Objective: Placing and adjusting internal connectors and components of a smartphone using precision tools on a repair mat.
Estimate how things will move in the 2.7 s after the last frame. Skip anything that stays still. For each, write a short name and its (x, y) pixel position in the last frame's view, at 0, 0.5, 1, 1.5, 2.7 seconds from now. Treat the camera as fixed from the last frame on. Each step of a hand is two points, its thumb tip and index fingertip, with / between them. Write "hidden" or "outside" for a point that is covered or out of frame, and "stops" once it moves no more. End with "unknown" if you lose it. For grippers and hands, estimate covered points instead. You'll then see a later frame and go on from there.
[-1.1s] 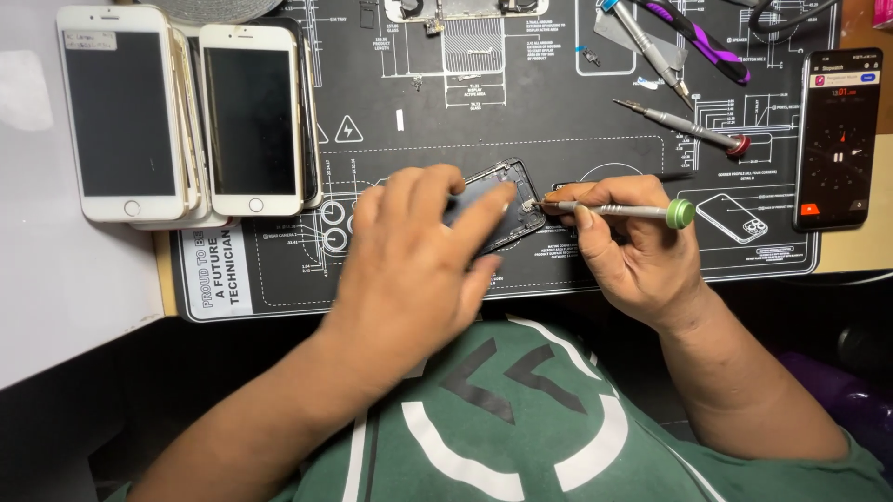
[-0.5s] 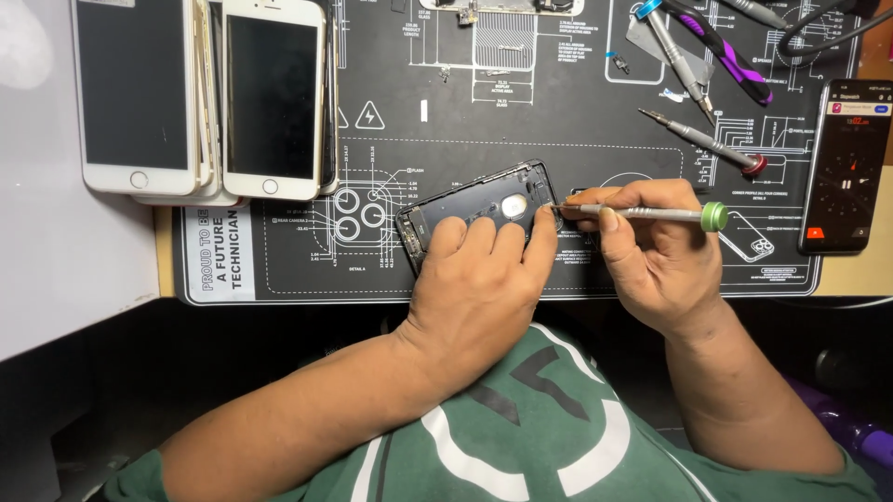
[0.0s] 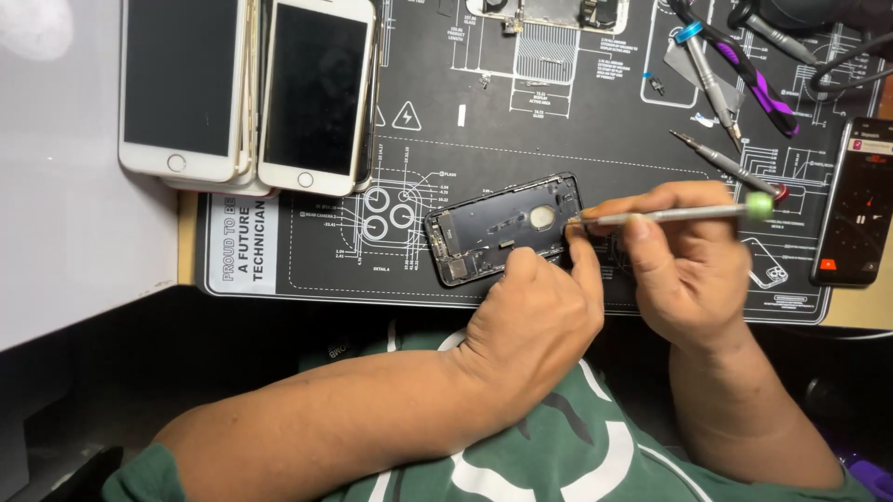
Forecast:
silver precision screwdriver with green cap: (677, 213) (640, 226) (642, 228) (697, 218) (690, 221)
left hand: (555, 273)/(575, 231) (557, 278)/(568, 243) (555, 276)/(567, 241) (542, 272)/(579, 225) (578, 241)/(573, 220)
right hand: (640, 224)/(645, 207) (604, 235)/(609, 218) (607, 235)/(610, 218) (658, 223)/(666, 212) (656, 224)/(662, 211)

